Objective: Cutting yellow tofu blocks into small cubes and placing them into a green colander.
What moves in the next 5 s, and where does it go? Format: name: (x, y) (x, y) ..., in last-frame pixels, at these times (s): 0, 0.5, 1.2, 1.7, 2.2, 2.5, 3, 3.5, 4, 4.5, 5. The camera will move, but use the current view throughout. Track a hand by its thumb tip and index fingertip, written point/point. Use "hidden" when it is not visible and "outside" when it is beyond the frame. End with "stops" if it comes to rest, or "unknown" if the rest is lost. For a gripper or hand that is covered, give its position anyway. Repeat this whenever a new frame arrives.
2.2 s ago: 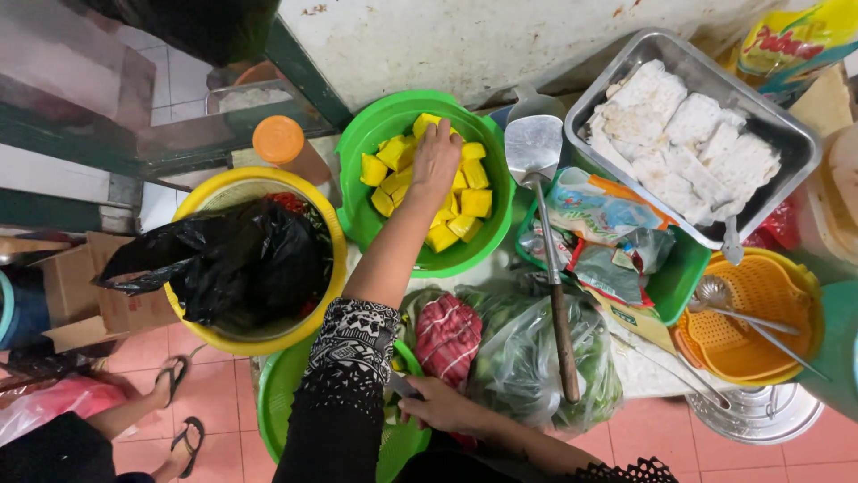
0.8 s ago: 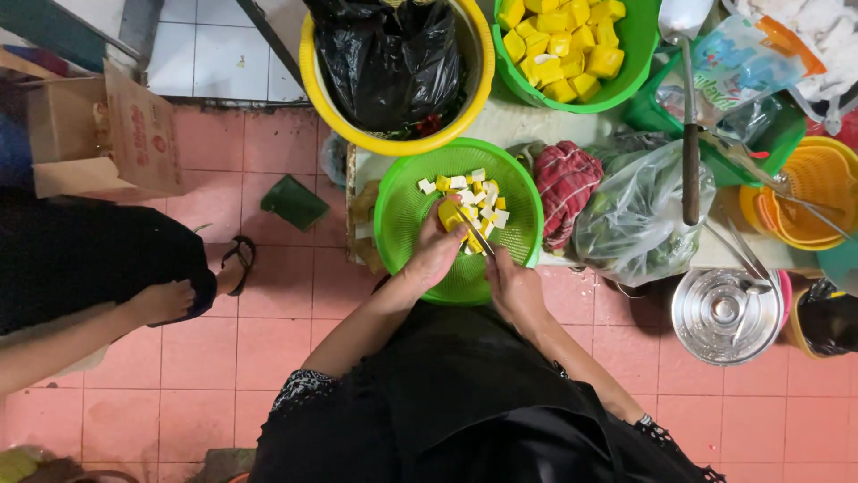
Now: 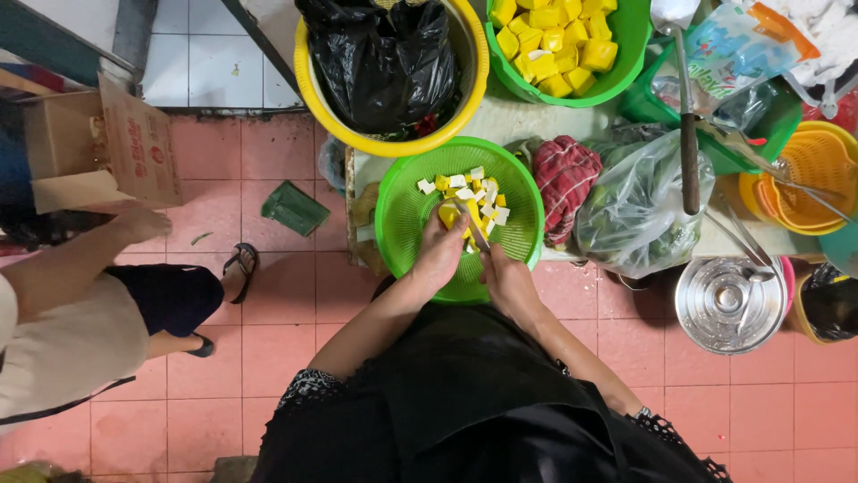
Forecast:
red-handled kitchen knife: (485, 251) (495, 250) (493, 246) (490, 246) (503, 236) (498, 233) (503, 236) (498, 254) stops
yellow tofu block: (452, 216) (460, 221) (472, 226) (467, 216) (458, 228) (461, 236) (472, 225) (464, 224) (465, 225) (470, 233) (466, 233)
left hand: (464, 217)/(458, 200) (464, 224)/(456, 198) (473, 233)/(476, 212) (464, 227)/(464, 198) (460, 228)/(462, 213) (453, 229)/(469, 212) (461, 221)/(470, 203) (469, 234)/(465, 209) (473, 237)/(468, 210) (473, 239)/(473, 218) (459, 235)/(460, 213)
right hand: (480, 258)/(483, 252) (490, 253)/(496, 239) (485, 250)/(497, 247) (486, 253)/(492, 229) (485, 242)/(498, 225) (471, 244)/(478, 220) (484, 231)/(488, 216) (495, 259)/(503, 255) stops

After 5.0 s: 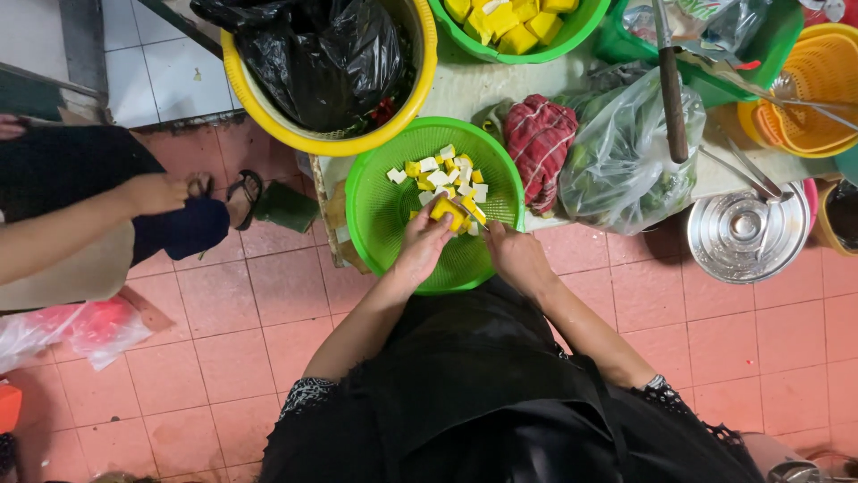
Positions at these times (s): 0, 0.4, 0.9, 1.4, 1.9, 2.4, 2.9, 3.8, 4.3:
red-handled kitchen knife: (488, 232) (483, 240) (479, 236) (478, 226) (476, 221) (479, 223) (478, 213) (475, 219) (490, 216)
yellow tofu block: hidden hidden hidden hidden hidden outside outside (430, 187) (431, 187)
left hand: (449, 217)/(447, 194) (451, 220)/(445, 190) (445, 221)/(449, 201) (426, 189)/(417, 169) outside outside outside (452, 203)/(436, 171) (426, 185)/(419, 167)
right hand: (485, 234)/(495, 232) (481, 245)/(492, 244) (471, 241)/(484, 240) (473, 230)/(486, 233) (471, 225)/(474, 222) (477, 230)/(485, 227) (477, 227)/(480, 219) (471, 228)/(484, 228) (484, 222)/(496, 227)

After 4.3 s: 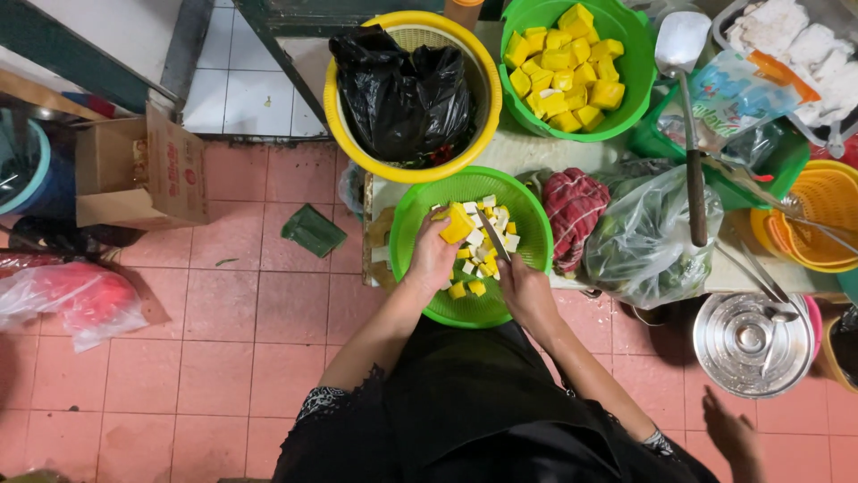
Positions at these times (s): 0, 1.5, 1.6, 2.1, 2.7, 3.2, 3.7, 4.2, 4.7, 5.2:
yellow tofu block: (456, 223) (467, 243) (464, 244) (456, 243) (459, 246) (463, 252) (460, 252) (462, 250) hidden hidden
left hand: (452, 220)/(449, 203) (453, 239)/(460, 224) (447, 235)/(454, 230) (463, 249)/(460, 230) (470, 255)/(467, 236) (469, 254)/(469, 237) (463, 257)/(459, 228) (465, 258)/(463, 231) (459, 244)/(446, 215) (546, 74)/(545, 37)
right hand: (499, 263)/(509, 270) (500, 262)/(505, 241) (502, 263)/(507, 250) (502, 271)/(499, 257) (502, 271)/(501, 260) (509, 270)/(503, 257) (500, 277)/(501, 271) (495, 273)/(499, 270) (500, 260)/(506, 258) (499, 263)/(504, 261)

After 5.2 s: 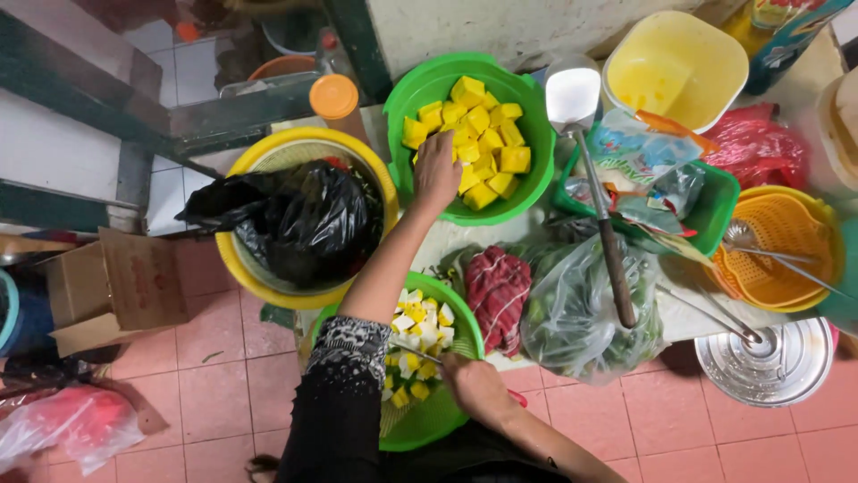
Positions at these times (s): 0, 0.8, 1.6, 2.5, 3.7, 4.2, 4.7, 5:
red-handled kitchen knife: (444, 364) (455, 359) (435, 399) (439, 393) (431, 390) (441, 390) (449, 394) (454, 391)
yellow tofu block: hidden (445, 184) (385, 364) (397, 351) (409, 356) stops
left hand: (460, 161)/(449, 130) (437, 185)/(436, 168) (405, 384)/(393, 346) (398, 360)/(393, 336) (410, 366)/(414, 338) (389, 346)/(413, 340) (415, 359)/(417, 338) (421, 365)/(420, 340)
right hand: (441, 371)/(448, 365) (452, 368)/(460, 362) (432, 405)/(443, 408) (436, 400)/(448, 400) (429, 395)/(431, 363) (436, 395)/(440, 376) (446, 397)/(447, 378) (450, 393)/(451, 377)

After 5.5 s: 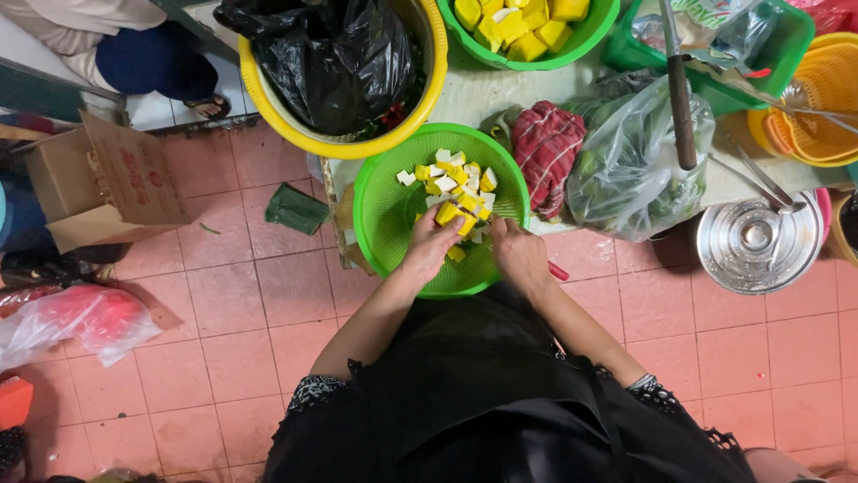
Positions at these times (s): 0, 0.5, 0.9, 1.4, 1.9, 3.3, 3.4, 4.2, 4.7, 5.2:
red-handled kitchen knife: (499, 233) (484, 236) (488, 232) (492, 218) (495, 212) (511, 220) (504, 232) stops
yellow tofu block: hidden hidden hidden hidden outside (453, 185) (457, 195) (461, 206) (467, 202) (476, 208)
left hand: (461, 219)/(462, 203) (451, 218)/(451, 195) (450, 220)/(455, 197) (470, 125)/(453, 89) outside (477, 198)/(455, 172) (478, 207)/(463, 175) (452, 198)/(456, 189) (470, 210)/(467, 185) (475, 216)/(479, 190)
right hand: (499, 233)/(498, 217) (478, 241)/(488, 238) (487, 237)/(486, 226) (487, 226)/(490, 201) (490, 217)/(498, 216) (510, 230)/(515, 226) (502, 236)/(506, 228) (495, 243)/(498, 243) (499, 245)/(508, 245) (504, 243)/(506, 238)

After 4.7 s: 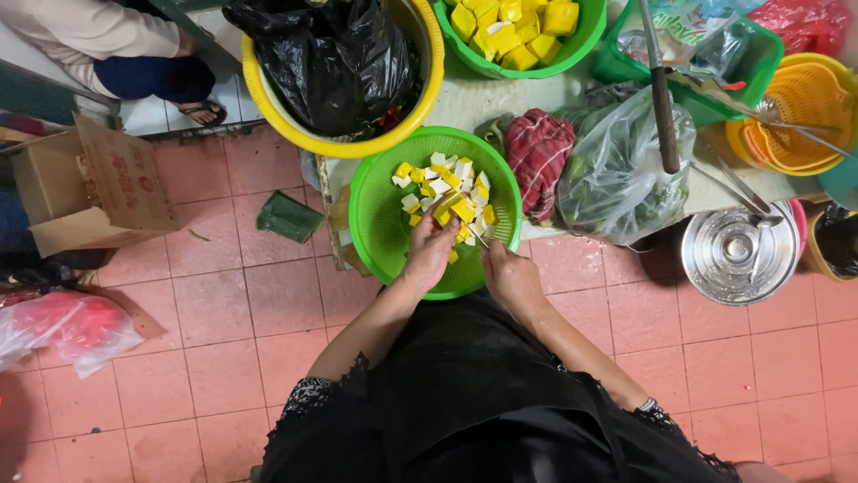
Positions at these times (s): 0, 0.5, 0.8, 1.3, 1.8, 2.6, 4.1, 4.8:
red-handled kitchen knife: (487, 247) (488, 242) (493, 240) (491, 242) (490, 243) (482, 241) (495, 222) (504, 223)
yellow tofu block: (453, 211) (461, 216) (460, 218) (462, 228) (454, 221) (445, 216) hidden hidden
left hand: (456, 218)/(453, 194) (461, 223)/(464, 199) (445, 223)/(456, 193) (452, 227)/(453, 211) (456, 226)/(454, 206) (446, 223)/(447, 201) (503, 84)/(498, 58) outside
right hand: (483, 252)/(492, 252) (489, 251)/(491, 246) (486, 247)/(496, 248) (490, 248)/(494, 239) (492, 249)/(494, 246) (480, 249)/(488, 244) (492, 226)/(501, 229) (501, 229)/(509, 229)

